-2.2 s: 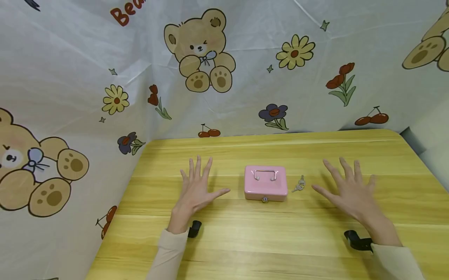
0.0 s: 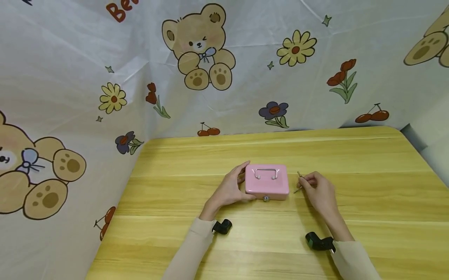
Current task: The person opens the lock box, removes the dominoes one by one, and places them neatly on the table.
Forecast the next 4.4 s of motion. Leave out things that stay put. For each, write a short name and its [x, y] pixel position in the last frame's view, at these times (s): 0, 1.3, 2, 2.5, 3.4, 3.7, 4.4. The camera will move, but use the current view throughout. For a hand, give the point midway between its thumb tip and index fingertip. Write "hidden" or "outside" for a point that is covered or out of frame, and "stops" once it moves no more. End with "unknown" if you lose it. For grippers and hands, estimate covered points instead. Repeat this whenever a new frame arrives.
pink metal lock box: [267, 182] [267, 172] [268, 172] [268, 172] [268, 173] [269, 175] [267, 178]
bunch of small silver keys: [300, 183] [277, 188] [270, 187] [271, 188] [268, 192] [268, 195] [266, 201]
left hand: [256, 180] [252, 168] [253, 169] [254, 170] [254, 171] [254, 173] [255, 178]
right hand: [304, 181] [282, 194] [275, 192] [275, 190] [269, 192] [270, 194] [290, 198]

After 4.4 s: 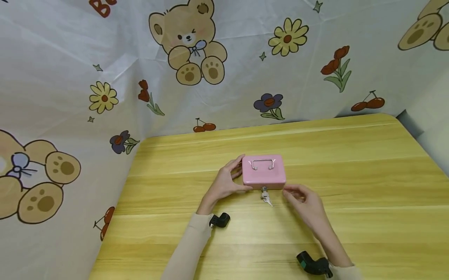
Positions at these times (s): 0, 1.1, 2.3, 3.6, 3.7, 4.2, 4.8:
left hand: [251, 172] [250, 170] [244, 151] [247, 168] stops
right hand: [287, 190] [282, 169] [280, 146] [273, 159] [270, 161] [268, 163] [268, 165]

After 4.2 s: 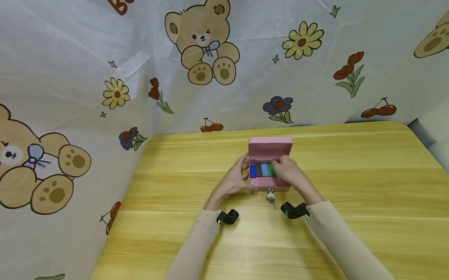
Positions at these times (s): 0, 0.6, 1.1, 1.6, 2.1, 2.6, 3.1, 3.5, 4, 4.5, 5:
green domino: [271, 170] [270, 169] [268, 167] [305, 172] [303, 176] stops
right hand: [276, 166] [276, 168] [275, 167] [311, 168] [309, 174] [311, 166] [280, 164] [273, 169] [271, 167] [269, 170] [268, 170]

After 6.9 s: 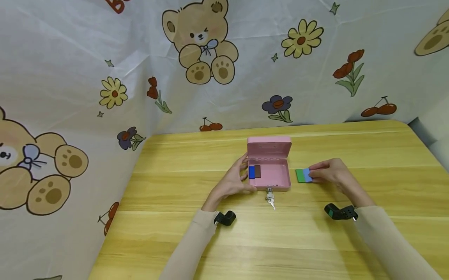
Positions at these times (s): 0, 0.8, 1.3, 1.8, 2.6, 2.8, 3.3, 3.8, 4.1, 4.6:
brown domino: [257, 171] [257, 171] [257, 171] [257, 171] [257, 169] [257, 169] [257, 169] [258, 169] [265, 168] [325, 175]
right hand: [313, 172] [308, 161] [268, 168] [264, 166] [262, 167] [262, 169] [262, 169] [263, 168] [272, 166] [330, 171]

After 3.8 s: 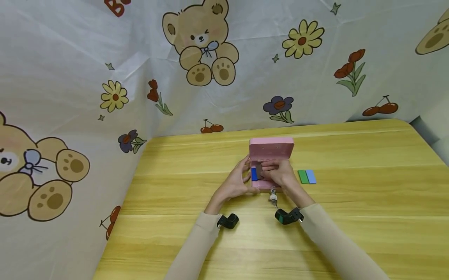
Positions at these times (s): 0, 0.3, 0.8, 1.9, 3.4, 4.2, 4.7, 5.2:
brown domino: [260, 170] [268, 169] [327, 175] [316, 175] stops
dark blue domino: [254, 174] [254, 174] [254, 174] [254, 174] [254, 174] [254, 173] [254, 172] [263, 172]
right hand: [265, 170] [274, 167] [333, 172] [323, 173] [264, 167] [260, 172] [260, 171] [269, 169]

